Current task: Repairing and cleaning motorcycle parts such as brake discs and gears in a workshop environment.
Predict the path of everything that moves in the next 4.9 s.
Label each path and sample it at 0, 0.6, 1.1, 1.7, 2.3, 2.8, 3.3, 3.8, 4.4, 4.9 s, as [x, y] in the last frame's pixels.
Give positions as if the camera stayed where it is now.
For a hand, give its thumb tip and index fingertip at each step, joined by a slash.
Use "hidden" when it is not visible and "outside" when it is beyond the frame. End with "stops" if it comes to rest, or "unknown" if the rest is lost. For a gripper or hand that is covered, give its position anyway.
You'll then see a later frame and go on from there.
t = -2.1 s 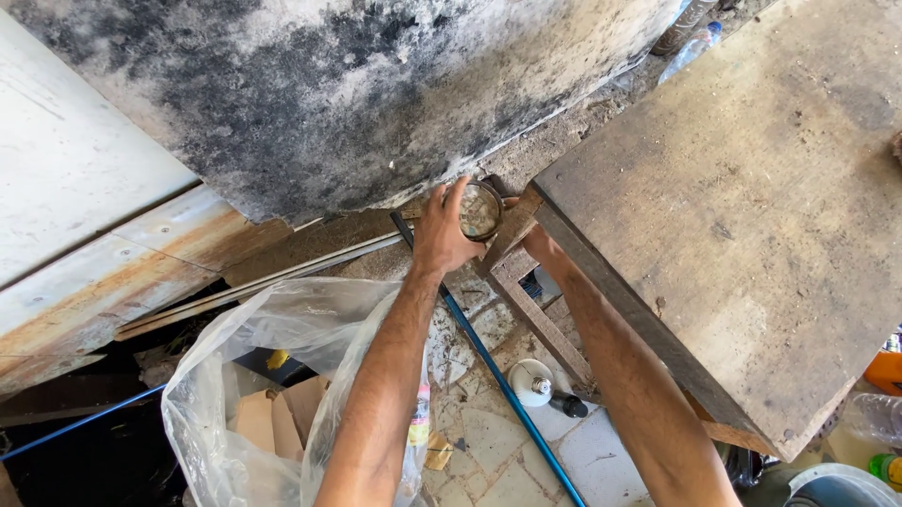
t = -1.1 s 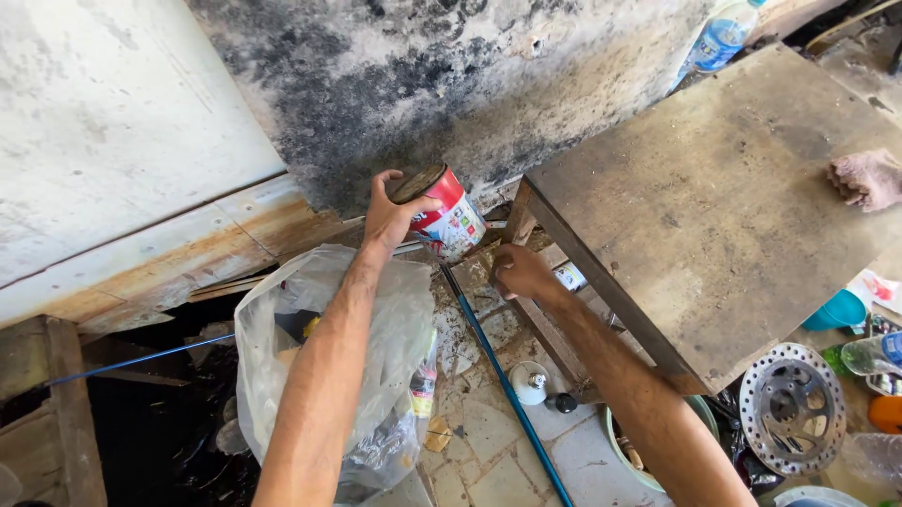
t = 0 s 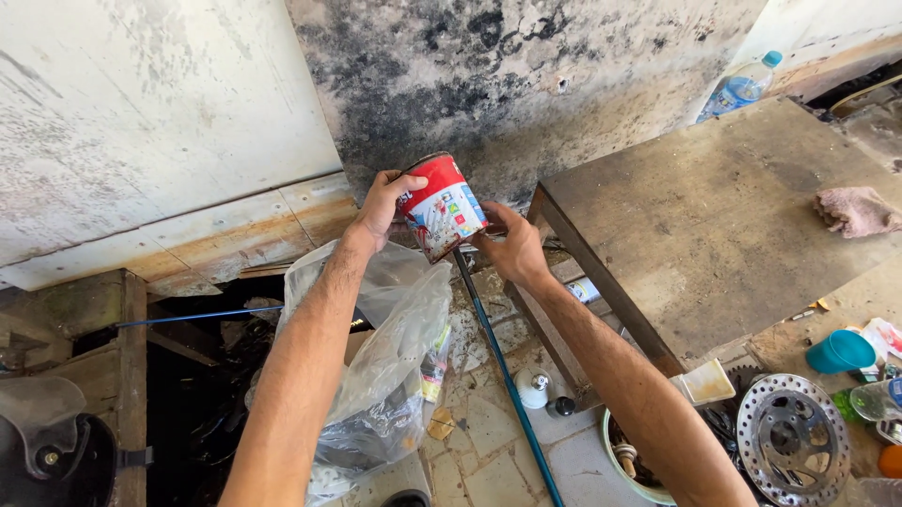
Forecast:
red and white paint can: [441, 206] [463, 191] [535, 160] [737, 231] outside outside outside outside outside outside
left hand: [421, 181]/[406, 177] [461, 180]/[432, 137] [542, 173]/[517, 94] [733, 260]/[747, 138] outside outside outside outside outside outside
right hand: [470, 239]/[480, 206] [495, 242]/[513, 173] [526, 209]/[604, 101] [697, 283]/[853, 153] outside outside outside outside outside outside

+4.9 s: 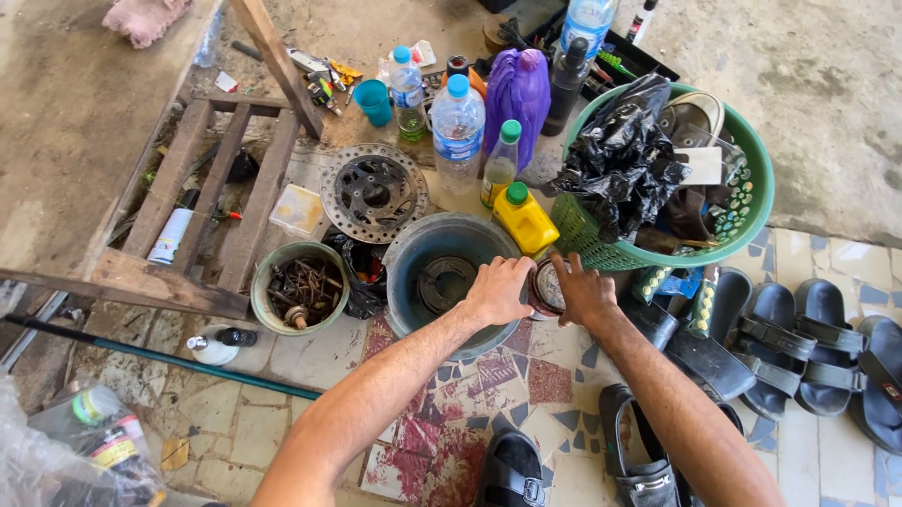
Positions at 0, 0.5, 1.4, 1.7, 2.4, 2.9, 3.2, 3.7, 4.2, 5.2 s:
long blue and black metal pole: [158, 356] [158, 356] [158, 356] [158, 356] [158, 356] [158, 356] [164, 378] [160, 374] [50, 414] [105, 365]
left hand: [529, 312]/[531, 269] [468, 294]/[473, 256] [273, 341]/[262, 320] [233, 397]/[217, 376] [69, 452]/[64, 431] [32, 488]/[4, 473] [44, 498]/[35, 499] [93, 447]/[83, 430] [61, 422]/[54, 374] [115, 380]/[98, 379]
right hand: [562, 331]/[553, 252] [508, 292]/[513, 261] [337, 286]/[298, 257] [300, 326]/[259, 304] [185, 414]/[166, 398] [212, 391]/[197, 373] [219, 386]/[206, 368] [206, 385]/[204, 366] [146, 404]/[143, 385] [201, 300]/[188, 289]

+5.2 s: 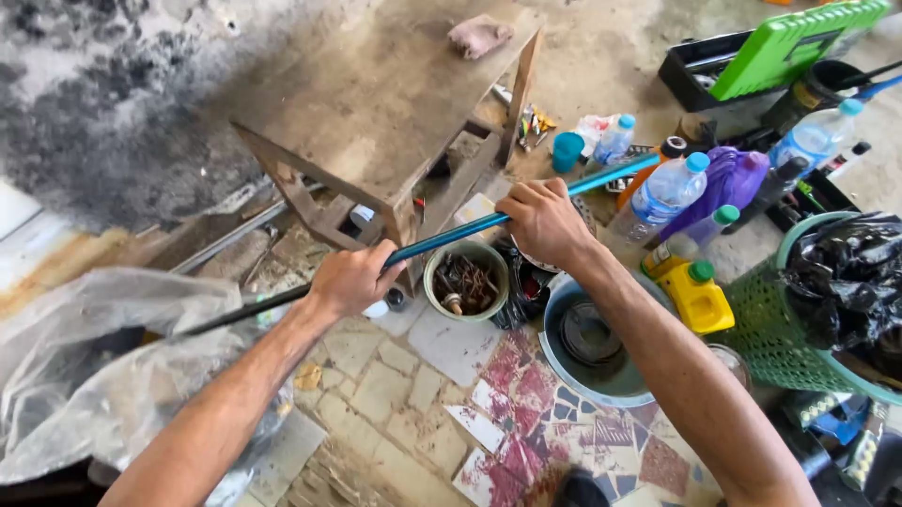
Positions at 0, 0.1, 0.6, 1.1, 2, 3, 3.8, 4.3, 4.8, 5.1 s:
long blue and black metal pole: [416, 249] [409, 259] [371, 272] [321, 260] [412, 209] outside outside outside [898, 390] outside
left hand: [404, 266]/[387, 261] [410, 272]/[394, 268] [413, 277]/[397, 264] [428, 271]/[409, 257] [488, 229]/[495, 215] outside [898, 442]/outside outside outside outside
right hand: [503, 228]/[499, 216] [511, 236]/[507, 224] [563, 253]/[559, 240] [586, 275]/[591, 263] [591, 285]/[596, 285] outside outside [884, 450]/[866, 474] [870, 444]/[860, 466] [870, 442]/[875, 456]

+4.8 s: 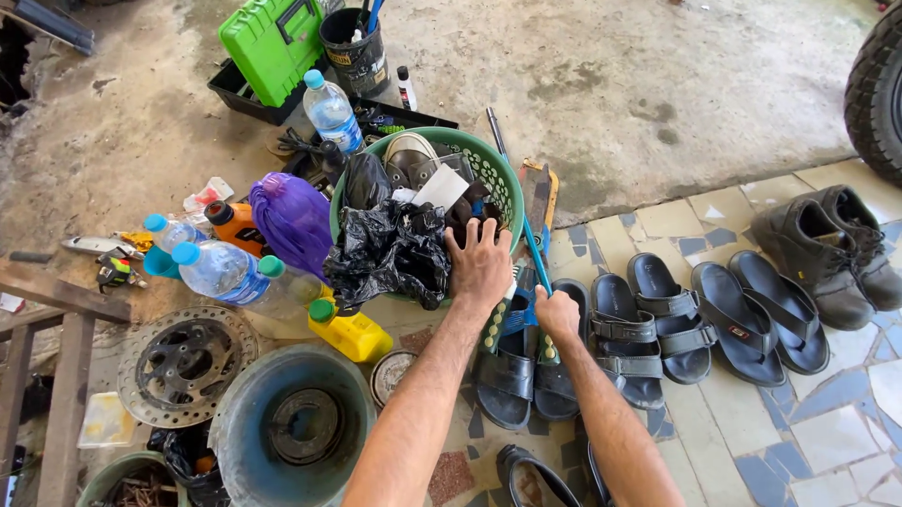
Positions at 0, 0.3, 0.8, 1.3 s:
long blue and black metal pole: [526, 225] [523, 228] [515, 257] [507, 280]
left hand: [503, 254]/[501, 240] [505, 245]/[502, 230] [503, 250]/[499, 234] [485, 300]/[496, 257]
right hand: [538, 287]/[552, 303] [530, 290]/[545, 294] [519, 297]/[532, 297] [515, 262]/[530, 264]

